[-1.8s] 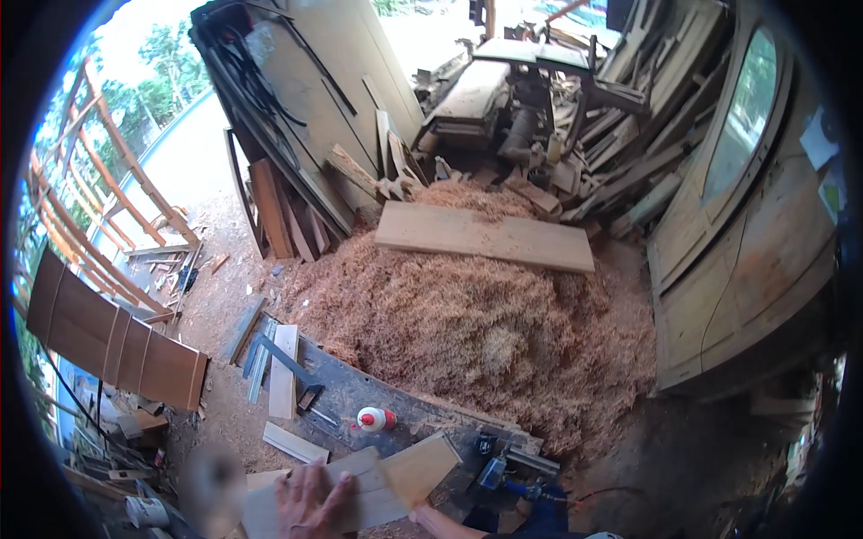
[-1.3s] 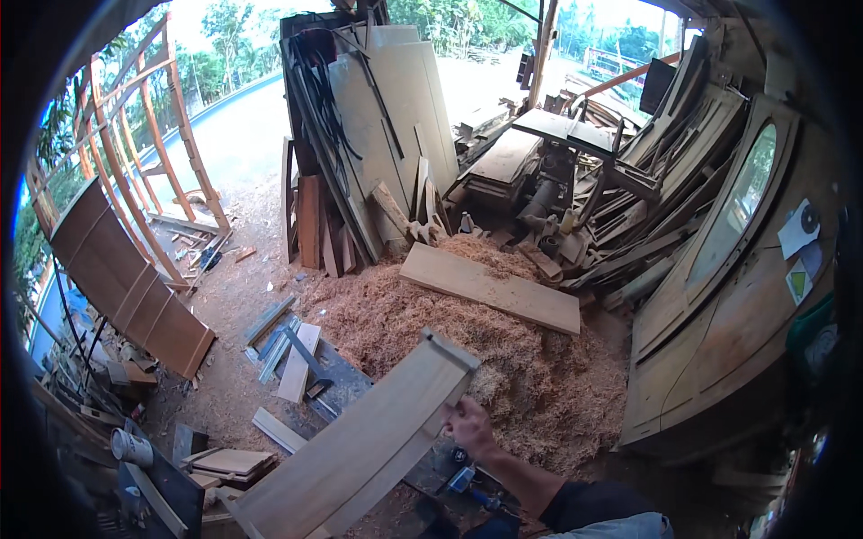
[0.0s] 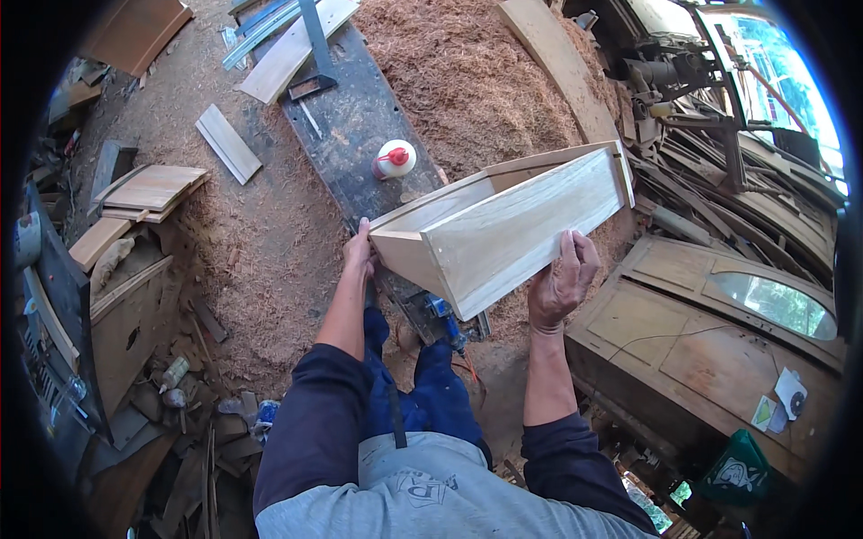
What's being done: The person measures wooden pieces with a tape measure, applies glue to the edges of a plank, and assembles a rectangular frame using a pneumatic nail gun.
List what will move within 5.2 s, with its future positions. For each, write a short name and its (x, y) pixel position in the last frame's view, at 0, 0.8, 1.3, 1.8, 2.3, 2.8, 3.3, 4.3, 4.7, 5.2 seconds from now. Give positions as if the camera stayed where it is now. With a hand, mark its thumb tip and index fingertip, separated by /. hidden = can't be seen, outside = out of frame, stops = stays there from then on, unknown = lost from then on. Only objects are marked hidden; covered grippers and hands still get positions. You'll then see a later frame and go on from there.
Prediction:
rectangular wooden frame: (502, 232) (428, 275) (419, 287) (414, 279) (409, 271) (410, 276) (436, 273) (512, 243) (515, 235) (509, 240)
left hand: (365, 219)/(377, 228) (413, 286)/(413, 228) (418, 296)/(419, 251) (418, 292)/(421, 252) (415, 303)/(415, 259) (419, 309)/(403, 257) (426, 289)/(393, 254) (391, 272)/(371, 248) (373, 267)/(358, 246) (385, 269)/(372, 248)
right hand: (545, 248)/(565, 232) (444, 305)/(405, 258) (447, 309)/(413, 267) (439, 315)/(414, 265) (441, 311)/(415, 265) (438, 312)/(413, 267) (438, 307)/(405, 263) (417, 298)/(386, 252) (404, 302)/(380, 262) (396, 316)/(412, 275)

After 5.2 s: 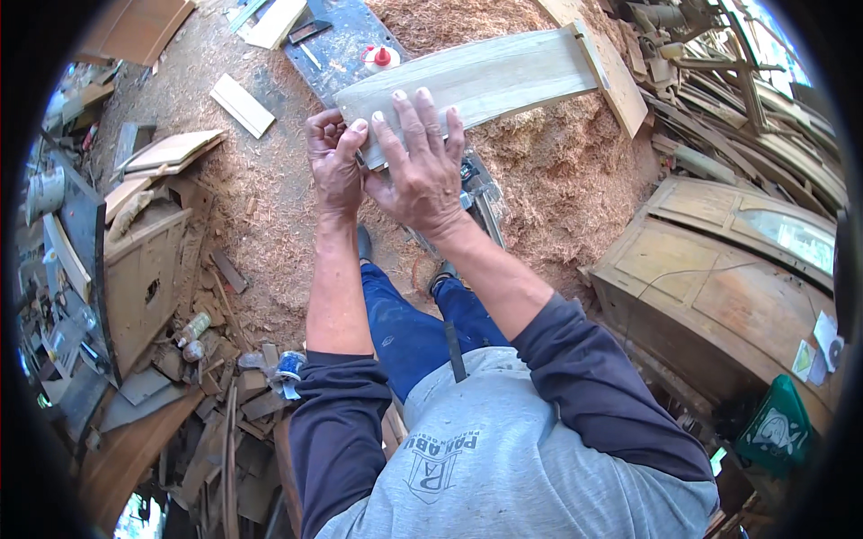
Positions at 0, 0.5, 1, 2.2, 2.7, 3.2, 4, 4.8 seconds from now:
rectangular wooden frame: (475, 88) (479, 87) (468, 93) (446, 93) (440, 93) (438, 96) (438, 94) (437, 88)
blue pneumatic nail gun: (477, 195) (477, 195) (459, 217) (473, 172) (477, 171) (490, 177) (478, 186) (476, 163)
left hand: (355, 126)/(344, 112) (362, 136)/(347, 120) (358, 135)/(342, 121) (380, 129)/(363, 115) (385, 131)/(366, 118) stops
right hand: (370, 175)/(377, 121) (372, 178)/(383, 129) (450, 242)/(465, 229) (467, 220)/(467, 181) (465, 216)/(465, 178) (472, 228)/(472, 180) (460, 229)/(460, 198) (457, 208)/(453, 167)

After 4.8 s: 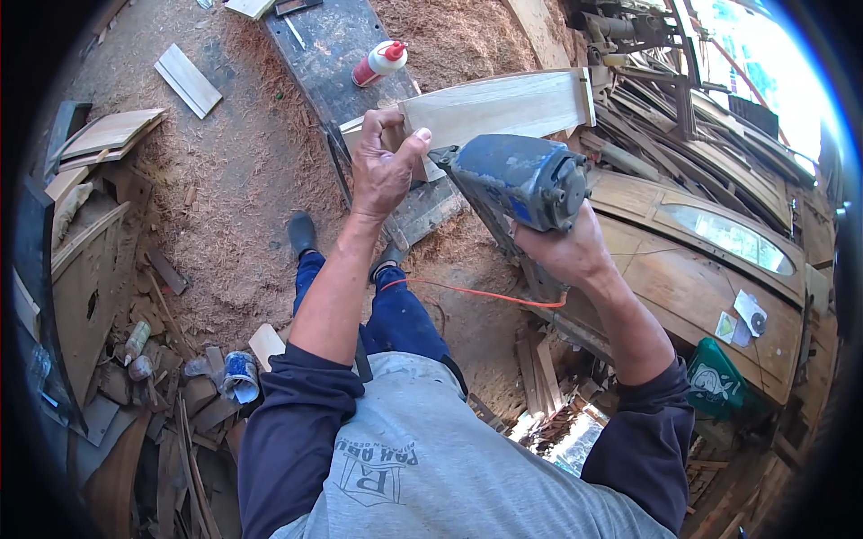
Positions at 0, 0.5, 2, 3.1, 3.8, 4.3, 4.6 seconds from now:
rectangular wooden frame: (488, 110) (489, 109) (494, 111) (521, 116) (494, 109) (507, 109) (489, 119)
blue pneumatic nail gun: (515, 183) (510, 176) (506, 169) (442, 233) (422, 217) stops
left hand: (428, 134)/(407, 122) (426, 131)/(411, 124) (407, 121)/(428, 92) (392, 126)/(444, 121) (377, 128)/(402, 101) (449, 120)/(431, 105) (467, 113)/(435, 119)
right hand: (518, 224)/(514, 190) (515, 219)/(509, 195) (513, 213)/(507, 187) (435, 249)/(454, 224) (387, 213)/(428, 198) (397, 138)/(446, 146) (397, 133)/(443, 148)

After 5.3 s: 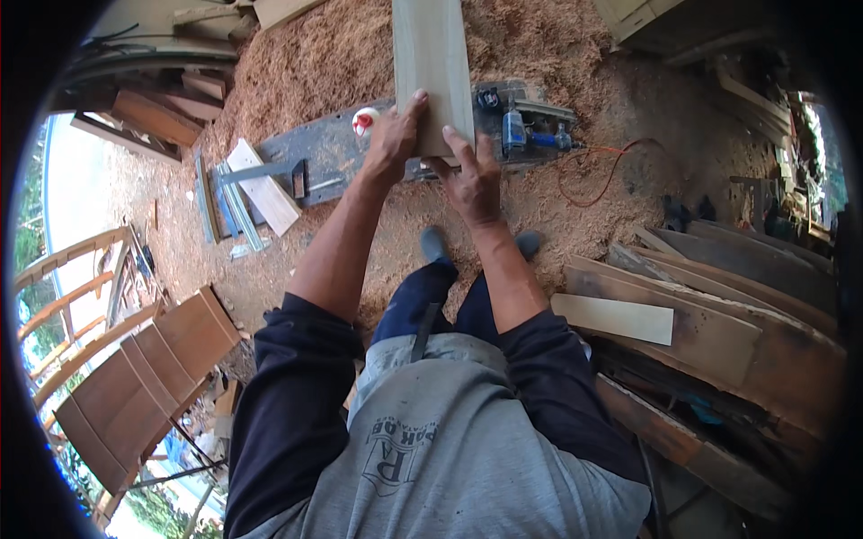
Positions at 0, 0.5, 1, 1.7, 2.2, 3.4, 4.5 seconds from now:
rectangular wooden frame: (431, 67) (430, 69) (429, 74) (428, 74) (440, 79) (437, 82) (445, 88)
blue pneumatic nail gun: (530, 131) (530, 131) (530, 131) (535, 130) (534, 187) (483, 164) (489, 172)
left hand: (422, 92)/(427, 110) (423, 94)/(423, 113) (418, 96)/(416, 115) (410, 101)/(412, 113) (430, 94)/(438, 111) (436, 95)/(444, 114) (443, 101)/(443, 106)
right hand: (429, 156)/(450, 127) (444, 159)/(446, 128) (538, 158)/(541, 129) (541, 144)/(540, 123) (530, 222)/(539, 213) (485, 201)/(499, 202) (489, 210)/(499, 198)

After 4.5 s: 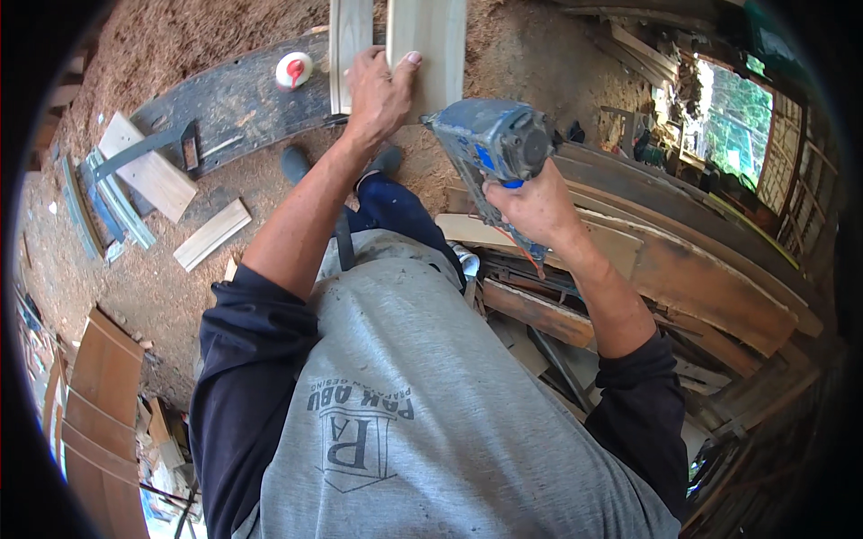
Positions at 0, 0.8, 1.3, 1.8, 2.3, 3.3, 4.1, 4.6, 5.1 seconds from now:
rectangular wooden frame: (415, 43) (412, 39) (415, 42) (416, 8) (392, 2) (440, 49) outside (400, 42) (435, 39)
blue pneumatic nail gun: (494, 151) (506, 147) (506, 146) (503, 163) (466, 77) (445, 76) stops
left hand: (419, 59)/(402, 58) (417, 53)/(403, 64) (416, 55)/(395, 59) (403, 57)/(372, 32) (386, 50)/(359, 23) (443, 3)/(423, 24) (356, 134)/(364, 117) (383, 156)/(380, 163) (423, 90)/(395, 71)
right hand: (490, 184)/(493, 171) (499, 181)/(505, 180) (502, 186)/(503, 180) (507, 201)/(517, 164) (465, 91)/(477, 74) outside/(424, 18) (468, 35)/outside (438, 67)/(418, 25) (527, 65)/(475, 19)

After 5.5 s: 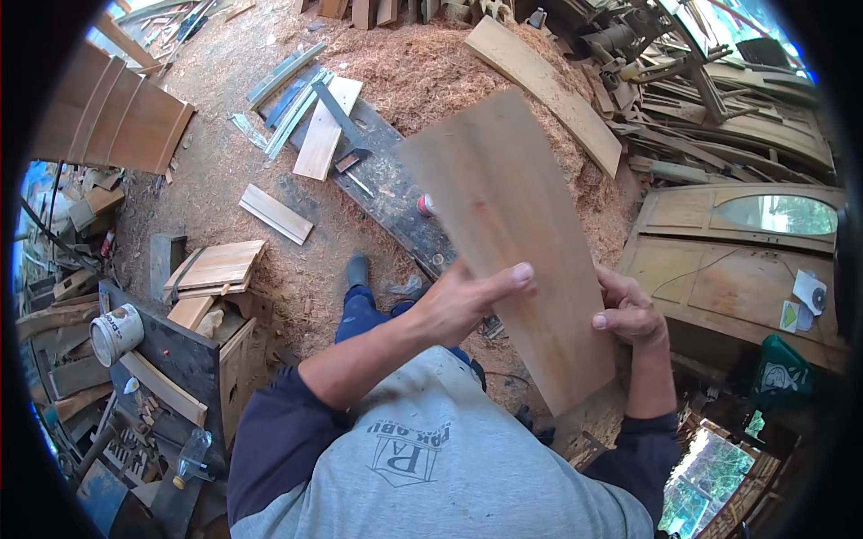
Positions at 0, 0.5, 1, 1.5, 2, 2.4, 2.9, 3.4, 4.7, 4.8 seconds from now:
rectangular wooden frame: (519, 243) (397, 272) (416, 263) (423, 225) (426, 221) (451, 232) (457, 238) (456, 240) (512, 297) (520, 290)
blue pneumatic nail gun: (498, 303) (498, 303) (498, 303) (498, 303) (498, 303) (498, 303) (498, 303) (498, 303) (585, 364) (596, 362)
white and red glue bottle: (425, 205) (425, 205) (429, 189) (386, 135) (388, 136) (388, 136) (388, 136) (388, 136) hidden hidden
left hand: (527, 278)/(529, 257) (351, 274)/(364, 260) (417, 287)/(425, 280) (443, 247)/(455, 247) (450, 234)/(459, 231) (391, 212)/(384, 214) (369, 187)/(370, 191) (475, 293)/(477, 298) (506, 286)/(509, 293) (507, 283)/(508, 285)
right hand: (603, 321)/(577, 257) (462, 228)/(458, 183) (430, 205)/(432, 178) (389, 152)/(393, 127) (487, 187)/(490, 179) (566, 270)/(571, 265) (526, 302)/(538, 291) (490, 314)/(495, 312) (573, 373)/(578, 367) (587, 374)/(592, 367)

